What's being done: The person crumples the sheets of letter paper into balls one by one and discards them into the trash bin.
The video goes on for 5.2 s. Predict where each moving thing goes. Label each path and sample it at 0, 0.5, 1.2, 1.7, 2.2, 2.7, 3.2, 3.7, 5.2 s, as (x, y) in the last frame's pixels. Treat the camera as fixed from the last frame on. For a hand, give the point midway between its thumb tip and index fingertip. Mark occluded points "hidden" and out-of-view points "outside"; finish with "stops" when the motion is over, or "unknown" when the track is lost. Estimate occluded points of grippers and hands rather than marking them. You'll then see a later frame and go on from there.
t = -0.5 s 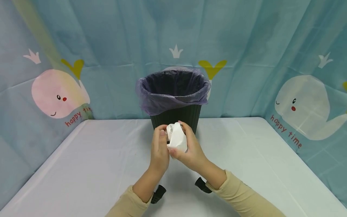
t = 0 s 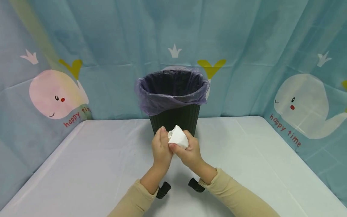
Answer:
crumpled white letter paper: (178, 138) (181, 138) (176, 144) (172, 142) (177, 143) (181, 129) (174, 133) (176, 139) (180, 146)
left hand: (163, 135) (172, 135) (168, 136) (158, 133) (161, 133) (170, 126) (166, 131) (166, 138) (173, 148)
right hand: (169, 143) (183, 129) (178, 131) (169, 142) (172, 142) (177, 127) (177, 136) (178, 142) (180, 147)

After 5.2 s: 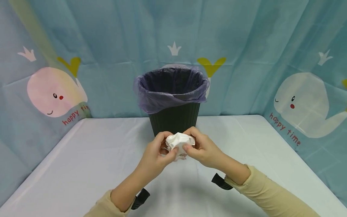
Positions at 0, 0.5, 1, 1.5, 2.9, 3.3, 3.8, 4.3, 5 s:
crumpled white letter paper: (179, 145) (178, 142) (180, 137) (180, 137) (175, 132) (180, 142) (183, 146) (186, 150) (185, 147)
left hand: (172, 146) (170, 139) (170, 136) (174, 138) (164, 130) (172, 141) (173, 146) (177, 149) (182, 148)
right hand: (180, 145) (177, 140) (179, 141) (179, 140) (177, 133) (176, 141) (178, 149) (180, 149) (178, 138)

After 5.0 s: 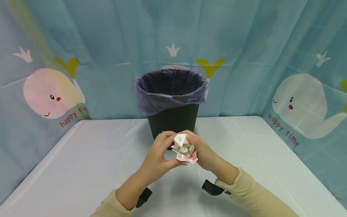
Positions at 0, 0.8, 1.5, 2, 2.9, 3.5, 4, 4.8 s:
crumpled white letter paper: (184, 149) (179, 145) (180, 148) (172, 140) (175, 152) (178, 139) (182, 145) (179, 140)
left hand: (181, 149) (171, 147) (171, 151) (165, 141) (165, 150) (169, 141) (169, 148) (169, 146)
right hand: (177, 140) (175, 146) (175, 150) (170, 141) (173, 151) (172, 143) (173, 147) (170, 141)

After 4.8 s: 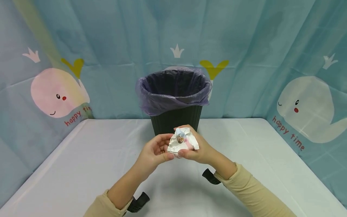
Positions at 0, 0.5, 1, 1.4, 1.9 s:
crumpled white letter paper: (182, 141) (181, 143) (188, 133) (192, 134) (199, 99)
left hand: (171, 147) (172, 150) (152, 116) (141, 91) (138, 80)
right hand: (173, 142) (174, 143) (182, 128) (191, 129) (200, 96)

